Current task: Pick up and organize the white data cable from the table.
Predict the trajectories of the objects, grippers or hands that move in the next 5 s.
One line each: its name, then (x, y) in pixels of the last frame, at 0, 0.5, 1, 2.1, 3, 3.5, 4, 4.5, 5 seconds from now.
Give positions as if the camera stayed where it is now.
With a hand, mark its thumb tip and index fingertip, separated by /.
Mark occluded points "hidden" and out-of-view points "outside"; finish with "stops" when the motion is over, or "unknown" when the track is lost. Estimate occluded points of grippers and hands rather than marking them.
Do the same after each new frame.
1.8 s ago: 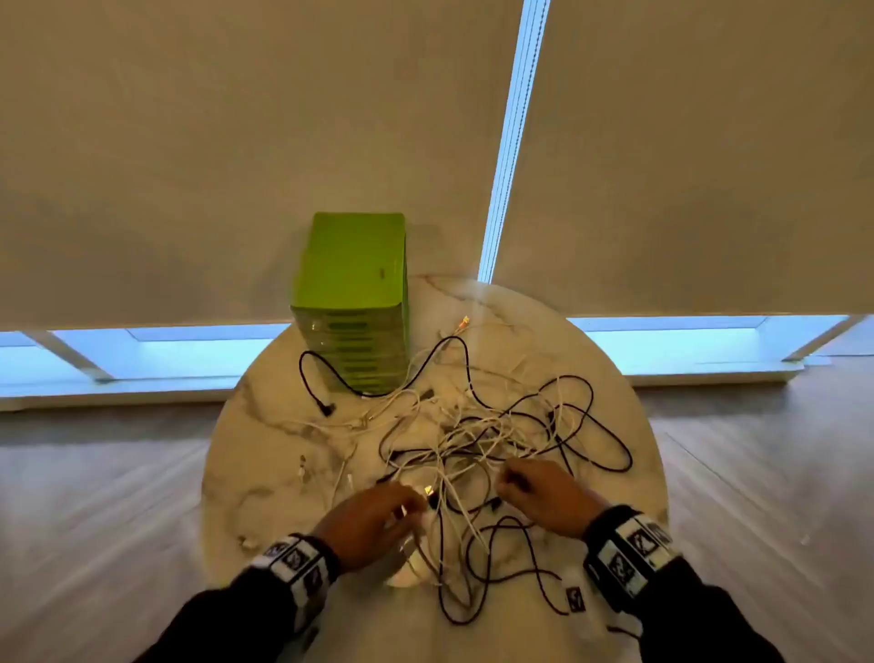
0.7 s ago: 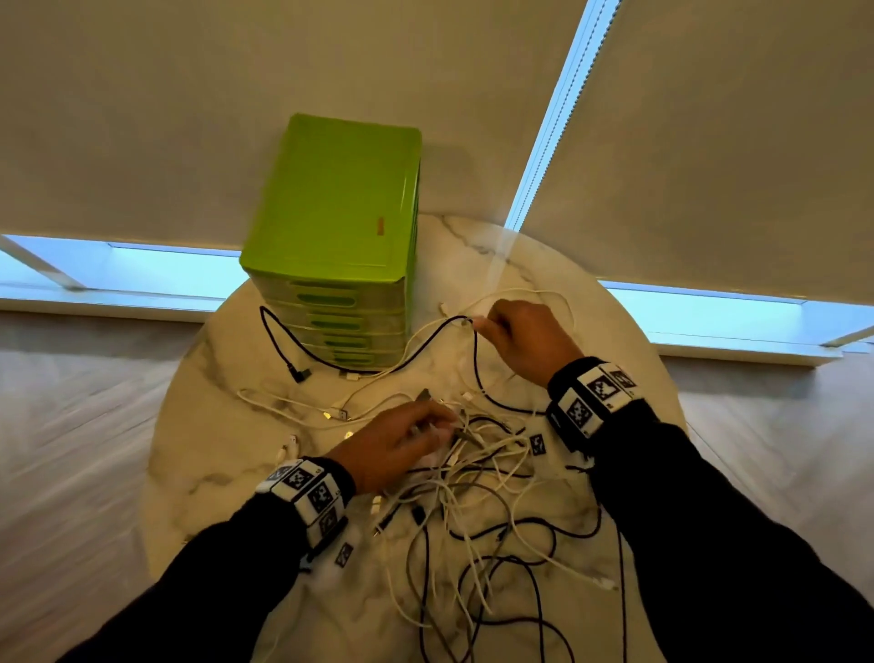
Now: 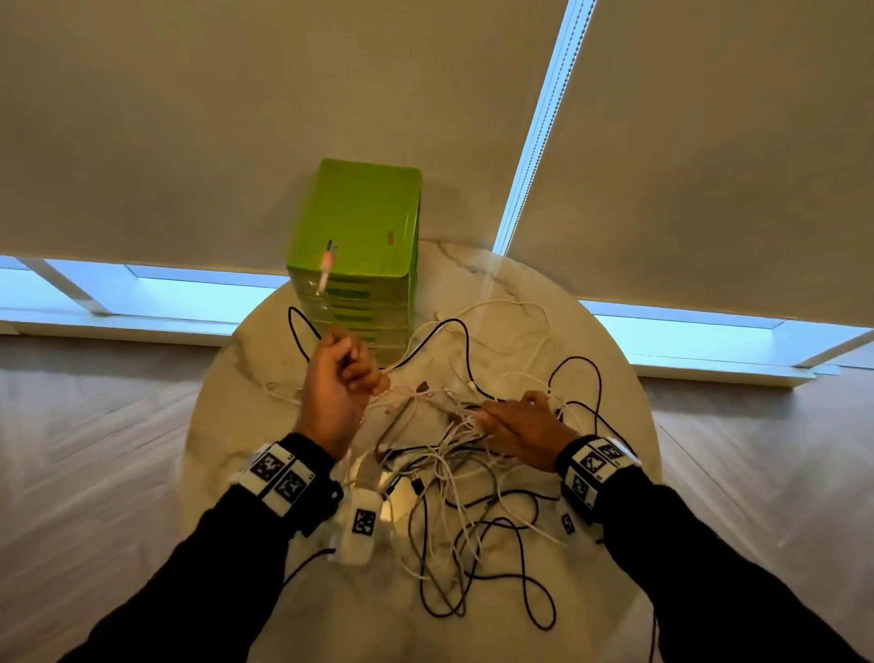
white cable with pink plug: (403, 392) (403, 397) (346, 396) (671, 496) (710, 523) (578, 580) (540, 587) (538, 657) (537, 640)
white USB cable: hidden hidden hidden hidden (575, 569) (551, 545) (531, 525) (514, 508) (515, 437)
left hand: (354, 346)/(353, 359) (394, 368)/(435, 386) (207, 273)/(236, 305) (642, 430)/(637, 449) (599, 415)/(602, 445) (599, 434)/(628, 442) (556, 435)/(577, 436) (503, 462)/(519, 457) (489, 428)/(469, 443)
right hand: (478, 414)/(485, 433) (432, 381)/(432, 382) (492, 439)/(493, 451) (647, 476)/(639, 492) (707, 520)/(686, 536) (552, 547)/(534, 536) (527, 560)/(513, 561) (554, 533)/(523, 525) (527, 438)/(510, 442)

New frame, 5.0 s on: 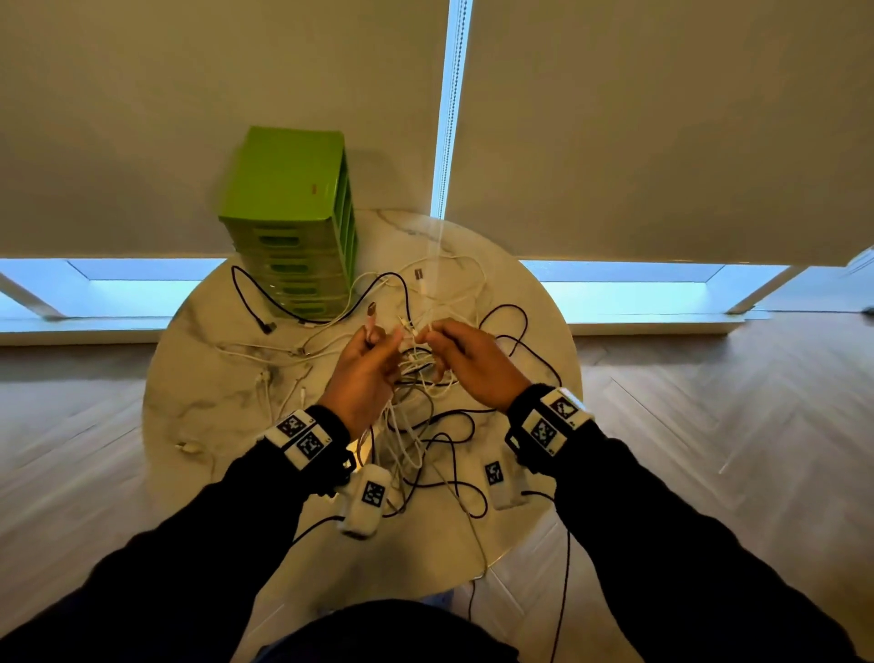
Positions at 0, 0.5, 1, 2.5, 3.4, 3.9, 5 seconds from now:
white cable with pink plug: (423, 458) (422, 460) (388, 439) (403, 450) (388, 459) (421, 481) (548, 513)
white USB cable: (419, 332) (394, 358) (383, 345) (380, 325) (379, 311) (446, 339) (617, 476)
left hand: (399, 329)/(381, 340) (375, 309)/(407, 342) (305, 249)/(304, 281) (372, 294)/(392, 306) (349, 289)/(367, 301) (429, 315)/(442, 321) (597, 377)/(606, 402)
right hand: (430, 333)/(419, 341) (404, 367)/(405, 386) (443, 357)/(451, 379) (381, 332)/(385, 350) (395, 304)/(407, 337) (463, 318)/(458, 350) (568, 488)/(597, 483)

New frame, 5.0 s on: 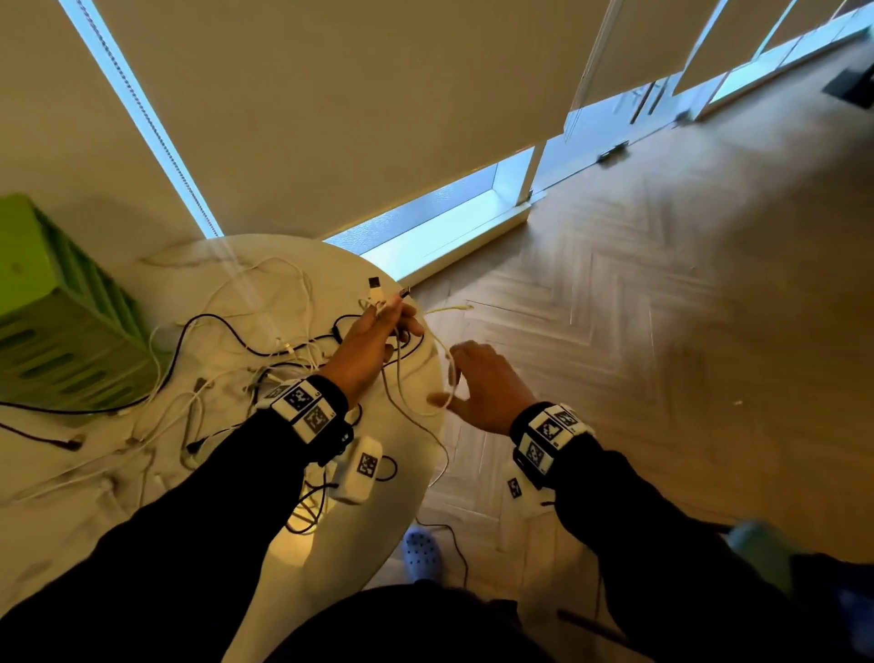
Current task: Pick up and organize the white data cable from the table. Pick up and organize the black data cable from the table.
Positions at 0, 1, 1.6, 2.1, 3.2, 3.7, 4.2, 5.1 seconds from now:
white cable with pink plug: (417, 424) (398, 412) (383, 422) (379, 379) (297, 440) (267, 451) (260, 451) (271, 454)
white USB cable: (448, 362) (466, 393) (398, 348) (388, 389) (285, 430) (251, 446) (247, 445) (260, 448)
left hand: (393, 296)/(412, 313) (341, 289)/(375, 310) (336, 306)/(371, 334) (350, 281)/(381, 316) (220, 310)/(210, 330) (205, 357)/(187, 376) (204, 359)/(190, 377) (228, 360)/(211, 381)
right hand: (430, 397)/(451, 379) (501, 354)/(494, 350) (405, 340)/(421, 352) (367, 440)/(368, 392) (329, 453)/(365, 476) (306, 419)/(306, 400) (270, 366)/(290, 368) (336, 372)/(336, 359)

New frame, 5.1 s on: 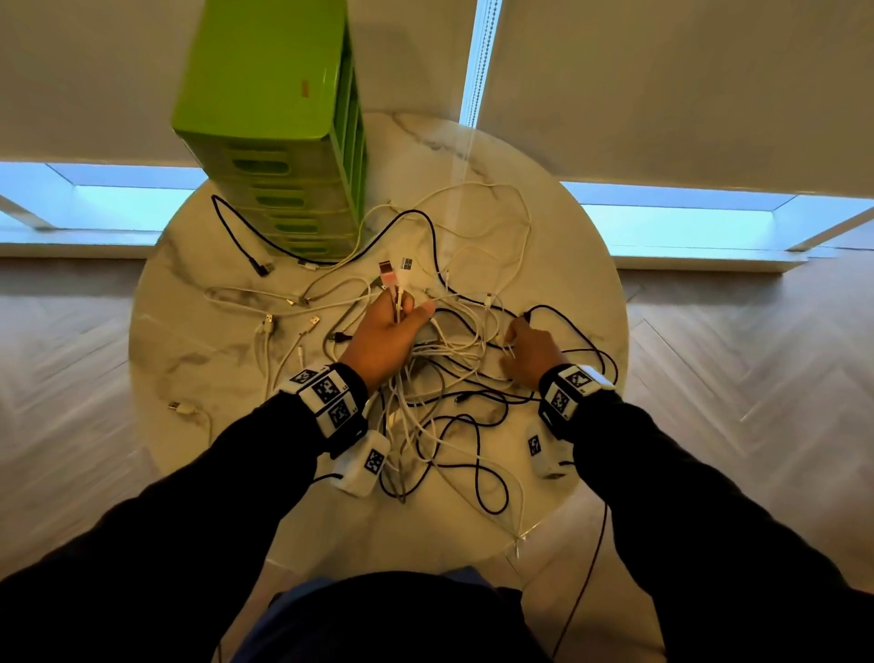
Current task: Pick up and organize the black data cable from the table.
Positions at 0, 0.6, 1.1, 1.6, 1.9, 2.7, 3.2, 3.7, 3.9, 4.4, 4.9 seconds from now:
white cable with pink plug: (414, 427) (406, 428) (372, 445) (328, 444) (312, 446) (332, 428) (336, 426) (265, 460) (288, 498) (347, 459) (295, 490)
white USB cable: (407, 413) (396, 416) (360, 434) (313, 433) (297, 436) (315, 408) (323, 410) (226, 419) (252, 430) (324, 424) (276, 409)
black USB cable: (453, 431) (453, 431) (453, 431) (410, 460) (389, 428) (320, 314) (305, 329) (306, 331) (315, 276) (306, 328) (332, 300)
left hand: (428, 300)/(403, 315) (408, 303)/(381, 318) (355, 311)/(328, 330) (302, 320)/(278, 336) (285, 325)/(259, 343) (261, 254)/(274, 269) (272, 268)/(303, 311) (20, 193)/(72, 255) (212, 265)/(222, 311) (246, 247)/(276, 287) (212, 217)/(241, 265)
right hand: (505, 359)/(511, 343) (505, 319)/(498, 296) (437, 322)/(439, 317) (314, 341)/(345, 317) (330, 337)/(342, 327) (323, 325)/(331, 348) (314, 325)/(315, 339) (392, 346)/(397, 350) (391, 281)/(397, 306) (313, 336)/(327, 369) (387, 292)/(403, 322)

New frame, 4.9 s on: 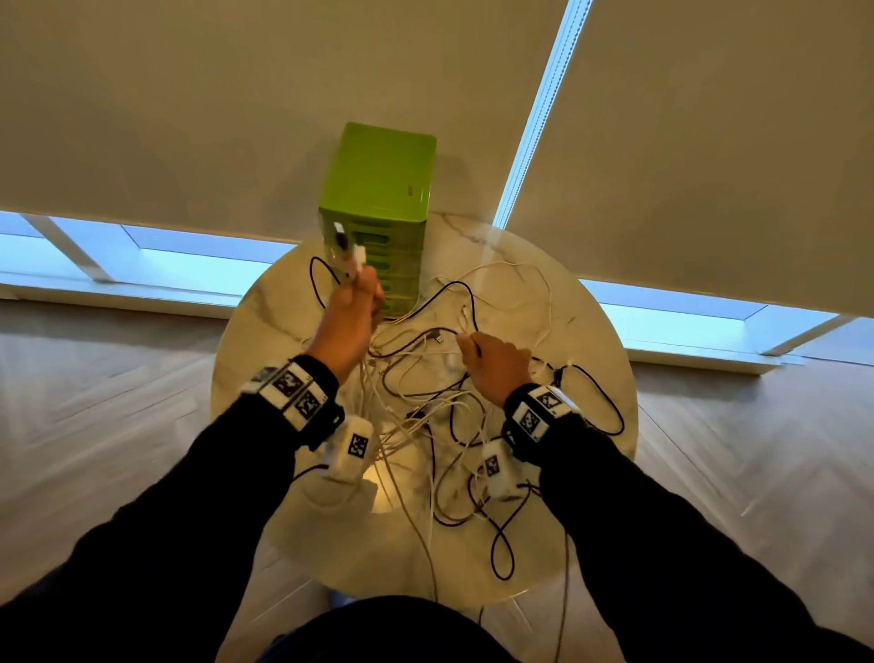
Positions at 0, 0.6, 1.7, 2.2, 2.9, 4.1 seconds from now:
white cable with pink plug: (392, 478) (412, 464) (558, 452) (628, 545) (622, 528) (550, 390)
white USB cable: (382, 410) (397, 395) (570, 430) (643, 502) (626, 479) (545, 380)
black USB cable: (430, 331) (417, 341) (645, 428) (792, 464) (765, 434) (579, 413)
left hand: (365, 263)/(377, 297) (363, 257)/(377, 283) (639, 338)/(655, 367) (724, 408)/(737, 445) (699, 382)/(721, 408) (535, 266)/(514, 275)
right hand: (460, 335)/(467, 362) (431, 365)/(439, 398) (608, 486)/(588, 458) (777, 513)/(746, 519) (730, 469)/(709, 475) (550, 467)/(572, 490)

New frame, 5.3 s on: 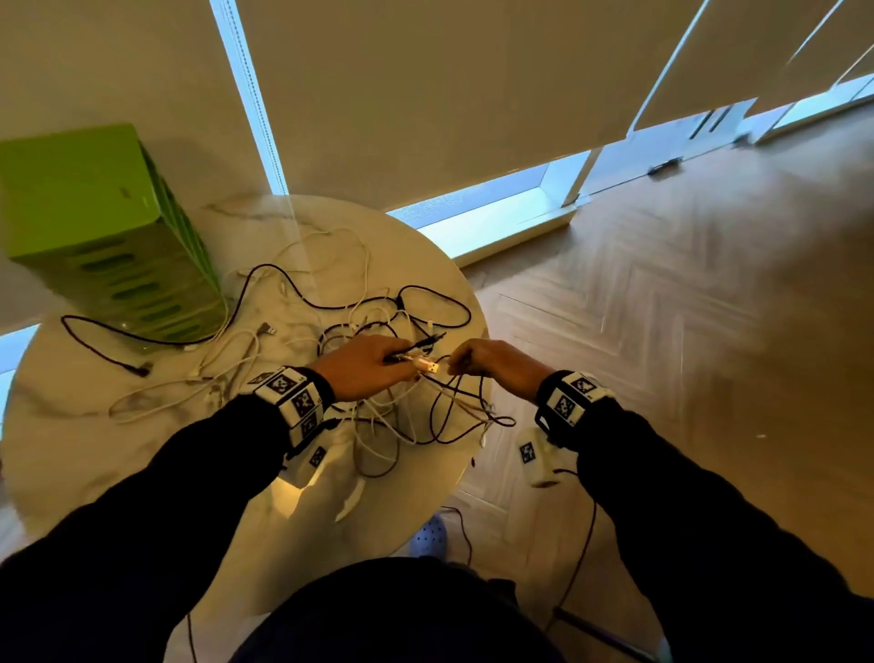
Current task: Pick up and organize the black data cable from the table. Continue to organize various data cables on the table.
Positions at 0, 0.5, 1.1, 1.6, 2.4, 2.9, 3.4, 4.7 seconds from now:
white cable with pink plug: (444, 385) (389, 387) (419, 356) (456, 368) (289, 403) (266, 479) (286, 505) (239, 448)
white USB cable: (434, 383) (394, 414) (410, 348) (462, 377) (286, 404) (251, 481) (275, 509) (227, 447)
black USB cable: (457, 390) (416, 380) (439, 385) (469, 374) (299, 410) (294, 480) (312, 514) (288, 476)
black USB cable: (389, 431) (389, 431) (389, 431) (389, 431) (389, 431) (389, 431) (282, 436) hidden
left hand: (423, 364)/(415, 357) (344, 367)/(342, 363) (396, 339)/(397, 322) (389, 208)/(386, 245) (244, 287)/(250, 326) (116, 344)/(136, 381) (201, 394)/(214, 427) (121, 354)/(182, 372)
right hand: (464, 359)/(450, 367) (429, 317)/(437, 328) (410, 374)/(405, 391) (525, 435)/(543, 462) (322, 436)/(329, 441) (356, 394)/(374, 393) (341, 440)/(338, 425) (215, 360)/(230, 384)

